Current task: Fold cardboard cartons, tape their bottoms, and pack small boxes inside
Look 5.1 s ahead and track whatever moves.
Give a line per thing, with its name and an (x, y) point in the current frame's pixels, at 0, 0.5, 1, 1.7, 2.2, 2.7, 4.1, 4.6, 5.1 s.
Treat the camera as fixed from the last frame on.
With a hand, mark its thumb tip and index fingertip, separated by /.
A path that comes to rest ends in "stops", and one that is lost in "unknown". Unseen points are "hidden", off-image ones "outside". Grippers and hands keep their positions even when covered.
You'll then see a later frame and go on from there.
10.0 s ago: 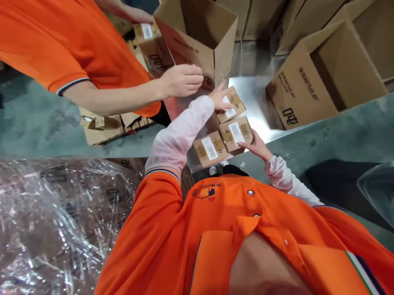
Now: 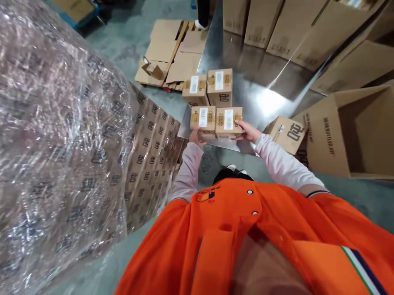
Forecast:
small labeled brown box: (203, 120) (199, 113) (199, 113) (199, 113) (195, 108) (199, 94) stops
small labeled brown box: (229, 122) (224, 97) stops
small labeled brown box: (286, 134) (286, 134) (288, 138) (270, 114) (243, 108) (250, 103) stops
small labeled brown box: hidden hidden hidden hidden hidden (220, 226) (227, 232) (249, 221) (201, 151)
left hand: (198, 128)/(196, 129) (203, 119)/(185, 108) (279, 138)/(271, 131) (203, 122)/(183, 105) (200, 121)/(189, 104) (226, 129)/(237, 111) (213, 195)/(226, 190) (238, 215)/(250, 178) (202, 147)/(199, 124)
right hand: (235, 122)/(234, 124) (276, 106)/(273, 107) (275, 155)/(280, 152) (274, 121)/(275, 117) (251, 116)/(255, 113) (237, 157)/(241, 156) (222, 230)/(224, 216) (240, 215)/(250, 203) (211, 170)/(217, 163)

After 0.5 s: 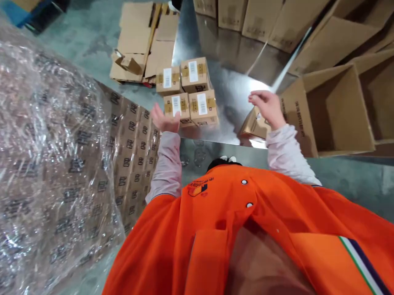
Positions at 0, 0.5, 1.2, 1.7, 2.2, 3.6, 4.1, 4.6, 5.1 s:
small labeled brown box: (177, 108) (177, 108) (177, 108) (172, 102) (171, 87) stops
small labeled brown box: (255, 125) (265, 124) (245, 103) (219, 98) (225, 92) stops
small labeled brown box: hidden hidden hidden hidden (211, 215) (221, 219) (233, 208) (179, 148) (178, 121)
left hand: (181, 113)/(160, 103) (258, 126)/(252, 119) (181, 117)/(158, 101) (180, 116)/(165, 98) (206, 121)/(215, 102) (205, 187)/(218, 181) (224, 203)/(234, 167) (183, 143)/(177, 119) (192, 125)/(180, 110)
right hand: (249, 94)/(248, 94) (256, 143)/(261, 139) (252, 108)/(254, 104) (229, 106)/(234, 103) (221, 149)/(226, 147) (217, 217)/(219, 205) (226, 203)/(237, 190) (195, 165)/(202, 156) (222, 144)/(226, 140)

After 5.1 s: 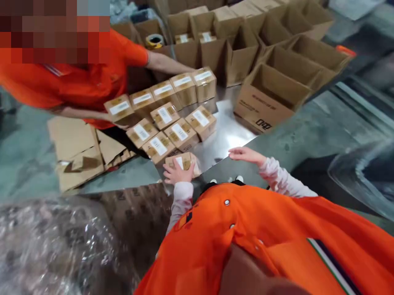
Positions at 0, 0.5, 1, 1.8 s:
open cardboard carton: (269, 98) (269, 98) (265, 98) (254, 99)
open cardboard carton: (292, 70) (292, 70) (275, 86) (268, 85)
open cardboard carton: (317, 56) (317, 56) (311, 67) (309, 68)
small labeled brown box: (183, 167) (198, 151) stops
left hand: (193, 164)/(173, 161) (187, 155)/(165, 154) (255, 109)/(239, 104) (242, 114)/(230, 103)
right hand: (229, 157)/(228, 153) (294, 88)/(294, 84) (292, 85)/(291, 84) (291, 86)/(290, 86)

